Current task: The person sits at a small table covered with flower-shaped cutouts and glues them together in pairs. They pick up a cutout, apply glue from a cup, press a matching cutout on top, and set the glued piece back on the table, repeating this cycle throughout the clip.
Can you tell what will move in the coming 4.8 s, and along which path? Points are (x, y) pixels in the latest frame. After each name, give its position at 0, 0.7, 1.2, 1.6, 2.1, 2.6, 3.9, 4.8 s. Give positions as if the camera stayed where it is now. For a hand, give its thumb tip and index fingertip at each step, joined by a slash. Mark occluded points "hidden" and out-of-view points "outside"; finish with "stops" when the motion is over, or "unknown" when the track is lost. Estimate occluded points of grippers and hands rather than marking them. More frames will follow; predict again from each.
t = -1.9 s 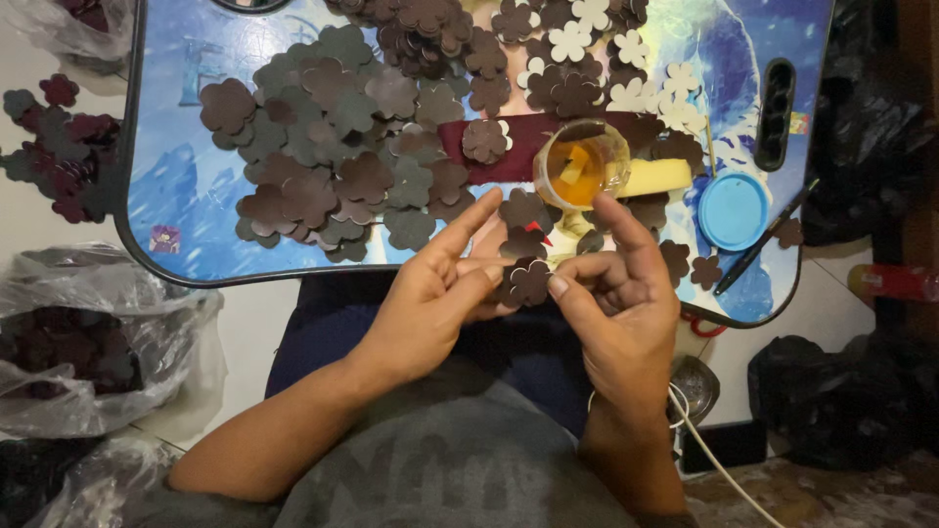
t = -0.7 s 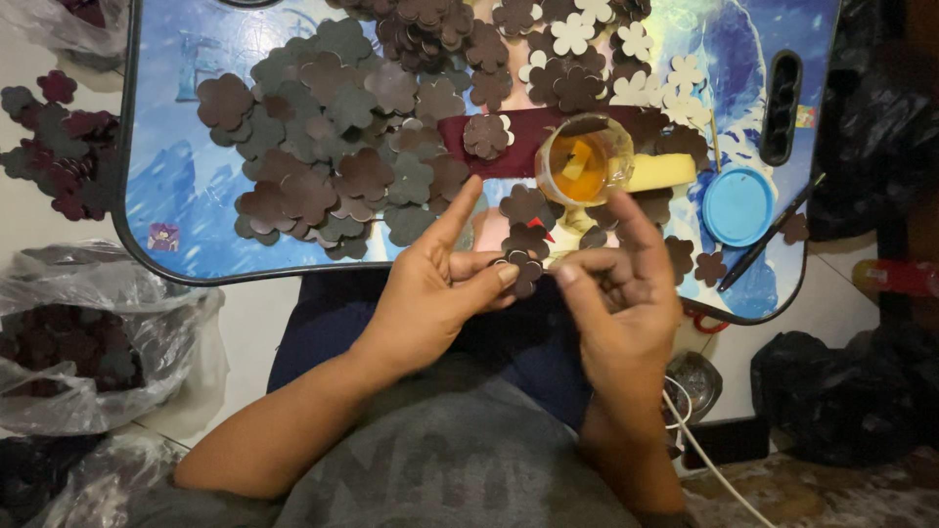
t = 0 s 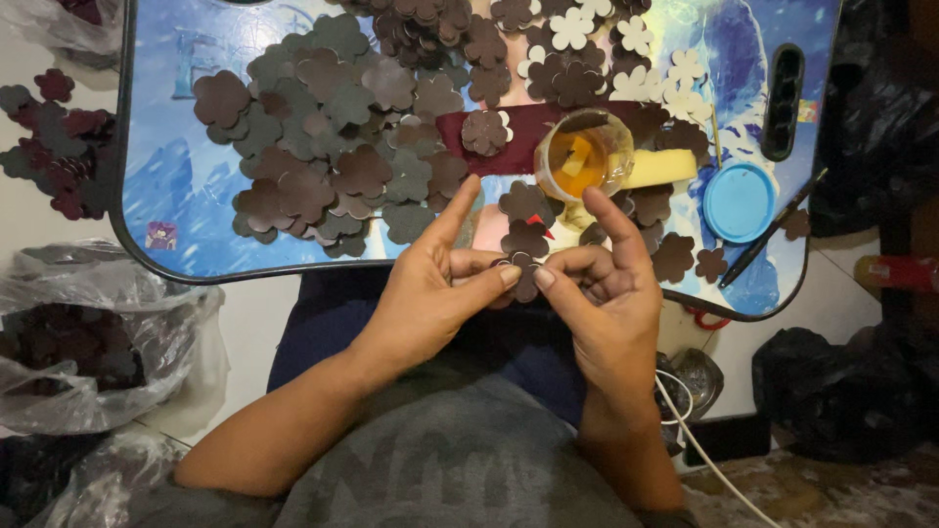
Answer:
left hand: (506, 275)/(469, 186) (509, 278)/(470, 178) (512, 292)/(474, 180) (511, 289)/(472, 178) (490, 257)/(467, 176) (516, 294)/(493, 186) (506, 280)/(485, 183) (519, 288)/(507, 192)
right hand: (543, 274)/(591, 196) (543, 284)/(595, 200) (546, 283)/(601, 199) (543, 283)/(599, 197) (550, 281)/(601, 196) (541, 293)/(593, 201) (540, 283)/(592, 198) (533, 296)/(597, 207)

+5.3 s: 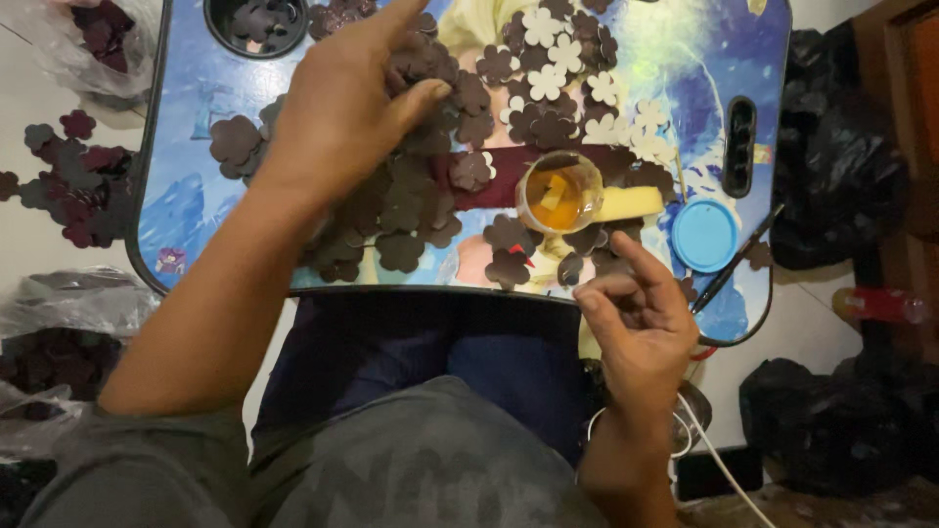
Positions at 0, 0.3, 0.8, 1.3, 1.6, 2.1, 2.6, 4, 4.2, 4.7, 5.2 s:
small brown flower cutout with white back: (469, 172) (472, 171) (477, 169) (475, 170) (477, 171) (468, 154) (509, 281) (503, 311) (490, 324) (571, 290) (567, 283)
dark brown flower cutout: (506, 233) (506, 233) (506, 233) (506, 233) (506, 233) (506, 233) (506, 233) (506, 233) (506, 233) (506, 233) (494, 211)
left hand: (448, 93)/outside (478, 195)/(481, 162) (472, 192)/(475, 165) (466, 191)/(474, 154) (467, 189)/(472, 158) (452, 153)/(463, 128) (490, 280)/(500, 217) (485, 298)/(487, 224) (477, 312)/(482, 240) (502, 240)/(488, 222) (477, 211)/(470, 202)
right hand: (581, 291)/(623, 233) (544, 242)/(581, 211) (519, 225)/(560, 198) (537, 233)/(587, 199) (527, 260)/(575, 227) (544, 325)/(560, 292) (543, 325)/(526, 293) (538, 321)/(571, 296) (514, 329)/(565, 298) (588, 306)/(660, 275) (584, 301)/(652, 264)

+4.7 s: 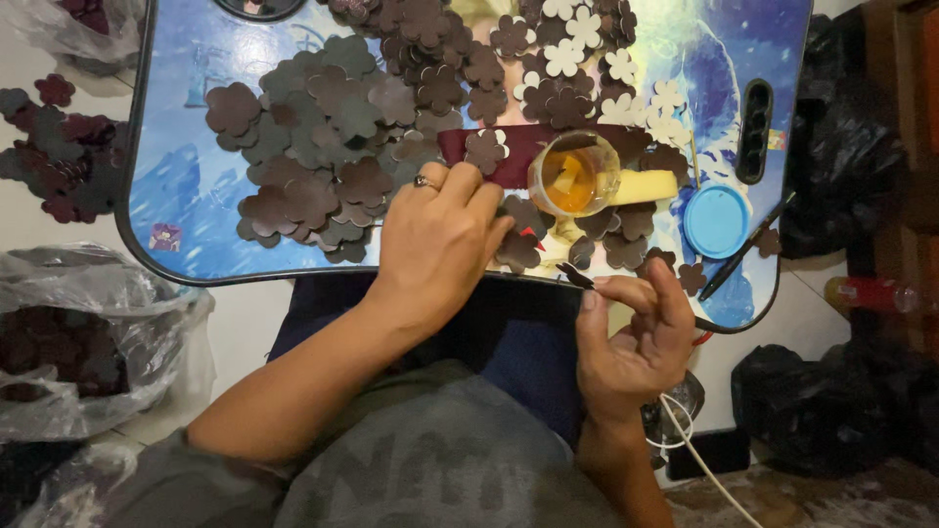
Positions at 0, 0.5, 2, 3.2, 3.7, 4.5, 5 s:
small brown flower cutout with white back: (575, 276) (571, 269) (531, 275) (506, 306) (504, 305) (507, 296) (513, 296)
dark brown flower cutout: (519, 214) (504, 194) (475, 249) (502, 308) (500, 306) (505, 297) (511, 297)
left hand: (507, 224)/(493, 205) (483, 194)/(476, 184) (456, 245)/(464, 197) (482, 288)/(490, 212) (482, 275)/(485, 208) (493, 294)/(474, 197) (500, 300)/(469, 193)
right hand: (590, 292)/(665, 262) (587, 287)/(657, 251) (556, 276)/(623, 189) (534, 301)/(576, 209) (530, 304)/(574, 206) (536, 305)/(587, 215) (529, 302)/(582, 217)

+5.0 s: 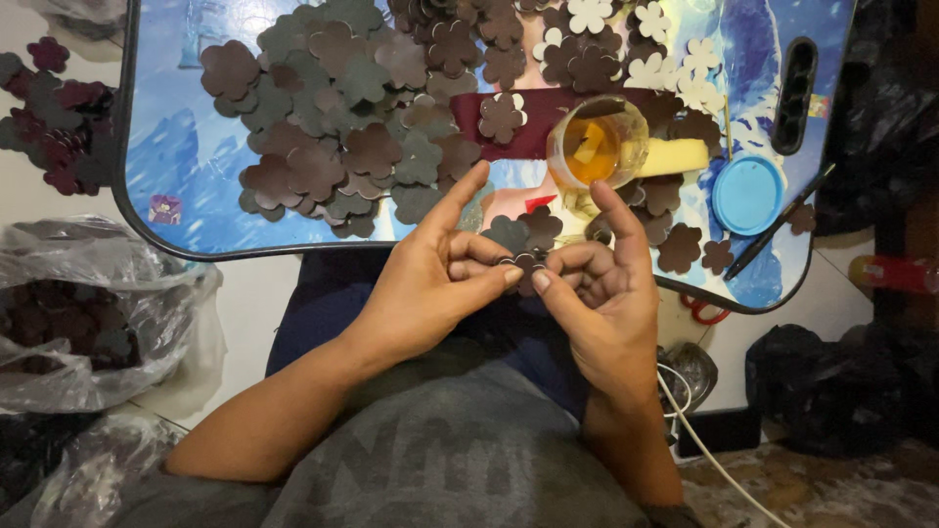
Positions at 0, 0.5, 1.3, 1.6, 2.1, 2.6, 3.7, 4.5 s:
small brown flower cutout with white back: (525, 274) (522, 275) (499, 116) hidden hidden hidden hidden hidden
dark brown flower cutout: (524, 276) (521, 276) (499, 117) hidden hidden hidden hidden hidden
small brown flower cutout with white back: hidden hidden hidden hidden hidden hidden (520, 222) (530, 252)
left hand: (512, 278)/(480, 166) (506, 277)/(472, 164) (478, 114)/outside (480, 106)/(467, 52) (530, 73)/(542, 56) (556, 87)/(564, 56) (493, 222)/(514, 209) (504, 249)/(487, 156)
right hand: (542, 280)/(599, 192) (531, 287)/(588, 193) (588, 269)/(659, 187) (617, 224)/(660, 177) (569, 184)/(612, 144) (537, 188)/(584, 154) (600, 305)/(588, 266) (545, 281)/(530, 256)

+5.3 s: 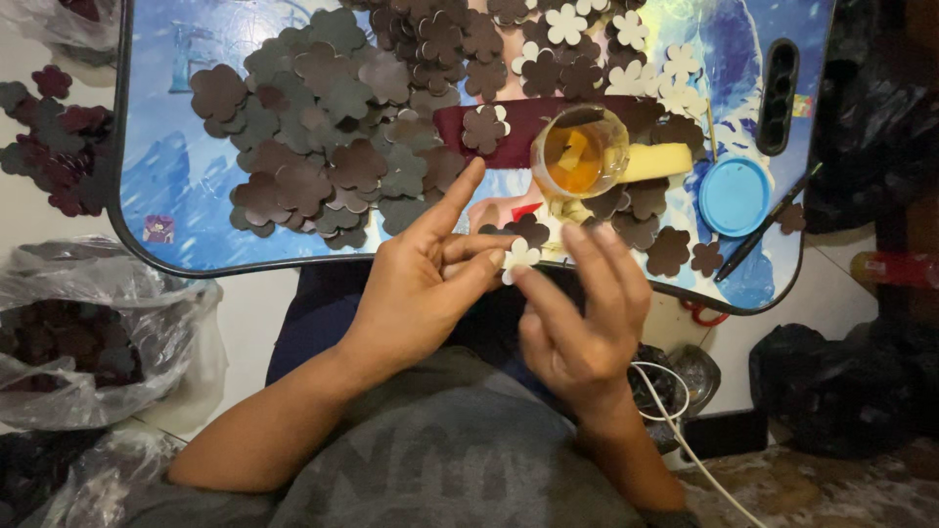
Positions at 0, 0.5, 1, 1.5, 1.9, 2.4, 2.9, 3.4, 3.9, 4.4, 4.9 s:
gray and brown flower cutout: (492, 249) (492, 249) (500, 240) (484, 236) (509, 265) (512, 292) (515, 294) (513, 291) (510, 280) (516, 285) (518, 288)
small brown flower cutout with white back: (518, 260) (514, 296) (591, 266) (567, 270) (556, 283) (518, 292) (519, 294) (517, 291) (511, 279) (517, 283) (519, 287)
left hand: (495, 260)/(474, 164) (493, 286)/(492, 202) (493, 289)/(498, 256) (459, 229)/(471, 196) (471, 243)/(494, 203) (490, 282)/(499, 206) (478, 271)/(495, 203) (484, 267)/(486, 203) (494, 281)/(473, 191) (504, 288)/(472, 183) (504, 287)/(474, 182)
right hand: (541, 296)/(526, 268) (535, 300)/(591, 261) (604, 282)/(683, 243) (591, 283)/(663, 224) (581, 288)/(635, 207) (548, 294)/(584, 195) (544, 288)/(582, 193) (537, 286)/(583, 191) (558, 278)/(618, 194) (537, 291)/(587, 204) (532, 295)/(577, 205)

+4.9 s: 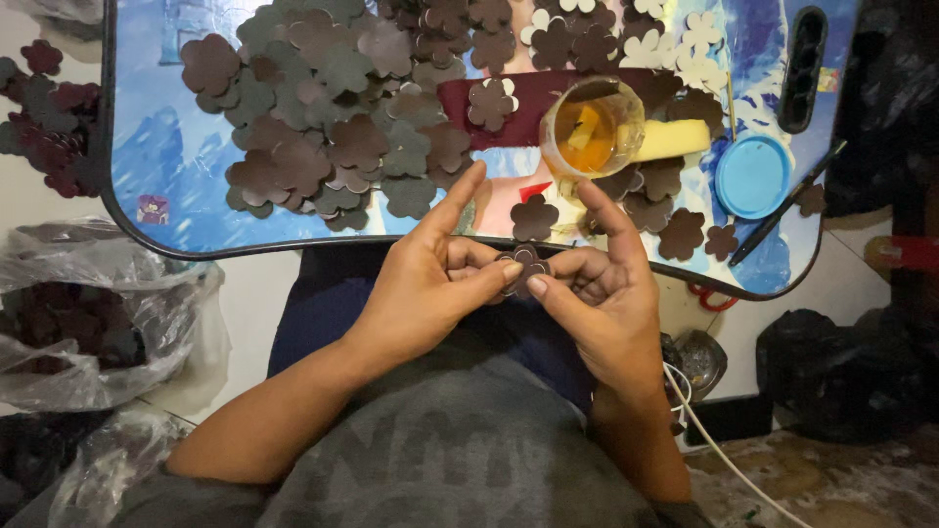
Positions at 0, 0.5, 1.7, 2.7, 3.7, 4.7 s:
gray and brown flower cutout: (524, 273) (524, 272) (526, 264) (543, 264) hidden hidden
small brown flower cutout with white back: (524, 271) (524, 270) (526, 264) (543, 264) hidden hidden
small brown flower cutout with white back: (490, 103) (490, 103) (490, 103) (490, 103) (488, 110) (514, 223)
left hand: (509, 271)/(479, 163) (509, 271)/(477, 166) (512, 269)/(482, 170) (534, 283)/(501, 162) (490, 139)/(487, 103) (492, 221)/(491, 150)
right hand: (537, 279)/(585, 187) (541, 281)/(585, 190) (539, 315)/(629, 198) (563, 273)/(652, 188) (540, 174)/(579, 139) (576, 285)/(579, 253)

